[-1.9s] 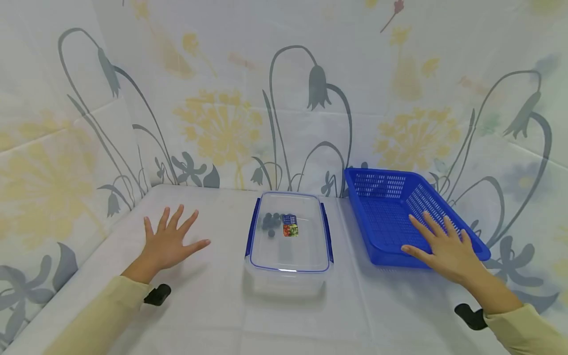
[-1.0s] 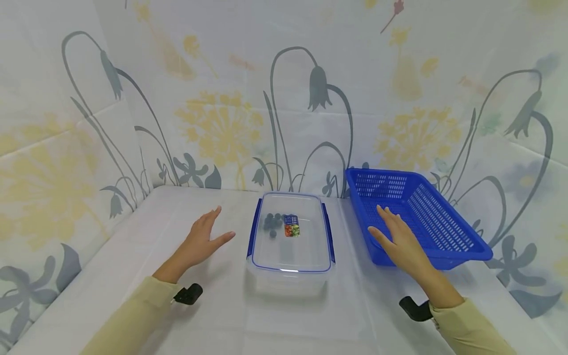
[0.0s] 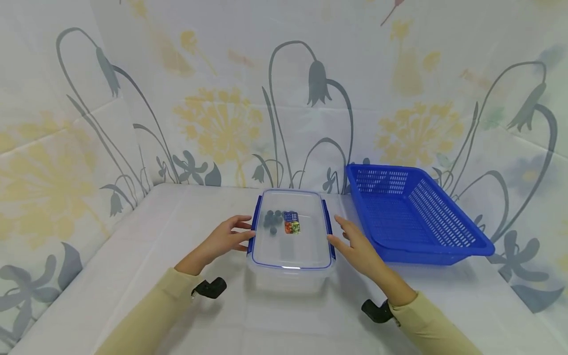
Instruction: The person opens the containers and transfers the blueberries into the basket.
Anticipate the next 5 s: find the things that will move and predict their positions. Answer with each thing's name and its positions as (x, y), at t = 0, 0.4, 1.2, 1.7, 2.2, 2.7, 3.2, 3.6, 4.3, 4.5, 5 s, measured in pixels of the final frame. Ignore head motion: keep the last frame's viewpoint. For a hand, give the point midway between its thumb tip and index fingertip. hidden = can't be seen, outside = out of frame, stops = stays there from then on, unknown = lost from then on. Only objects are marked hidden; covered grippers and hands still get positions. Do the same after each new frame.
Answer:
left hand: (257, 224) (256, 224) (254, 223) (247, 235) (258, 236) (260, 238) (260, 237) (260, 246) (260, 246) (261, 244) (261, 240)
right hand: (333, 225) (328, 228) (328, 228) (329, 227) (331, 227) (334, 227) (338, 237) (332, 248) (331, 248) (331, 245) (333, 243)

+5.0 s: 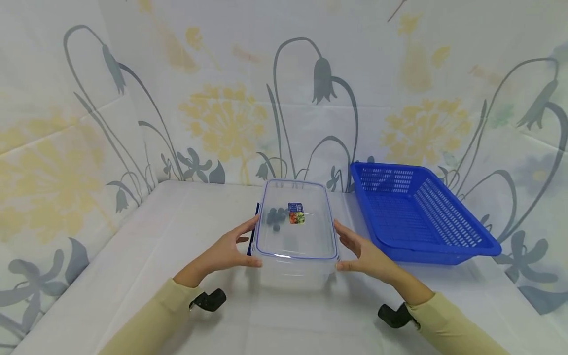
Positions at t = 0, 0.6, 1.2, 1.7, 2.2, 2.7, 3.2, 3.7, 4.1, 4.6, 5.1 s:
clear plastic lid with blue trim: (296, 217) (287, 200) (263, 189) (237, 189) (209, 191) (190, 202) (194, 226) (195, 232) stops
left hand: (264, 237) (253, 221) (227, 205) (196, 207) (164, 213) (146, 227) (150, 242) (158, 250) (154, 253) (182, 228) (244, 230)
right hand: (337, 242) (333, 221) (305, 208) (277, 211) (245, 214) (222, 231) (221, 253) (220, 255) (219, 249) (229, 223) (262, 206)

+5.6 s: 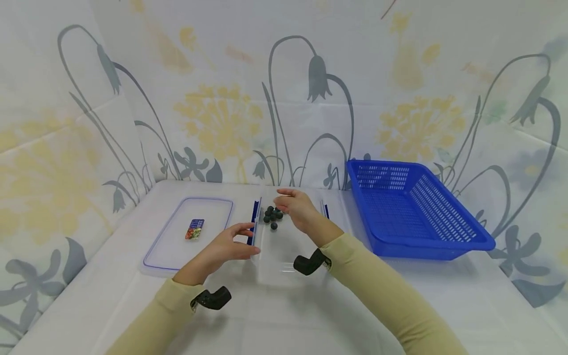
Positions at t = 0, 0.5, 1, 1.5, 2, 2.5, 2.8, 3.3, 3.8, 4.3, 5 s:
clear plastic container with blue latches: (291, 237) (300, 238) stops
blueberry: (295, 210) (295, 210) (295, 210) (295, 210) (295, 220) (286, 204) (298, 192) (335, 182) (375, 183) (394, 192) (421, 222)
left hand: (260, 236) (268, 243) stops
right hand: (278, 196) (294, 191) (298, 206) (305, 216) (302, 223) (292, 208) (305, 194) (341, 186) (377, 185) (396, 194) (389, 185)

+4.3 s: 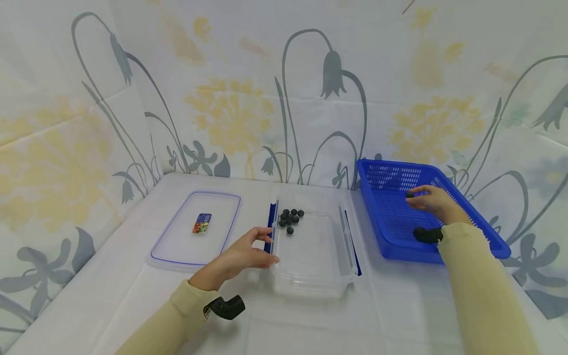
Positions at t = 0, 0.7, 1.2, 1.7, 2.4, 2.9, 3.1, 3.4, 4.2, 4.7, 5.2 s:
blueberry: (410, 195) (439, 228) stops
blueberry: (290, 230) (290, 230) (290, 230) (290, 230) (290, 230) (290, 230) (290, 230) (292, 229) (297, 212) (329, 196) (366, 188)
right hand: (408, 196) (401, 186) (371, 180) (343, 183) (301, 191) (295, 216) (296, 223) (295, 232) (298, 214) (330, 197) (365, 190)

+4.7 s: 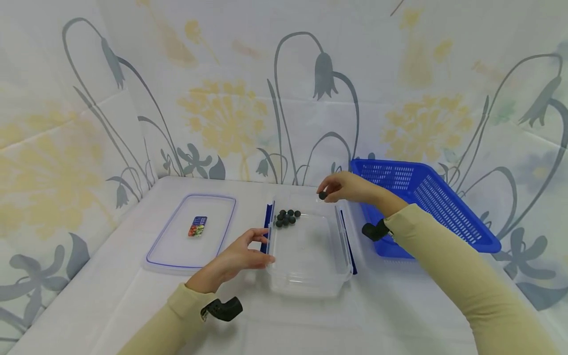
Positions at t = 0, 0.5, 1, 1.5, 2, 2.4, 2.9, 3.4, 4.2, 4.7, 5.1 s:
blueberry: (322, 195) (359, 187) (394, 186) (408, 189) (385, 218) stops
right hand: (324, 197) (359, 189) (393, 187) (405, 188) (400, 180) (371, 174) (333, 179) (307, 186) (300, 213) (301, 215) (300, 219)

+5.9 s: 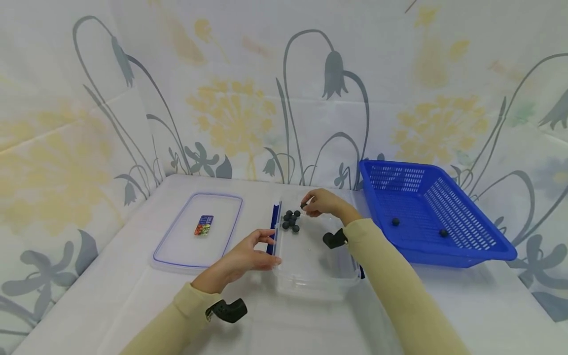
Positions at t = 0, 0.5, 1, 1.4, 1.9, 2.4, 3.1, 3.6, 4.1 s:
blueberry: (304, 205) (326, 183) (373, 178) (401, 181) (415, 196) (419, 217) stops
right hand: (305, 206) (327, 184) (373, 180) (402, 183) (415, 197) (416, 196) (374, 182) (341, 184) (308, 193)

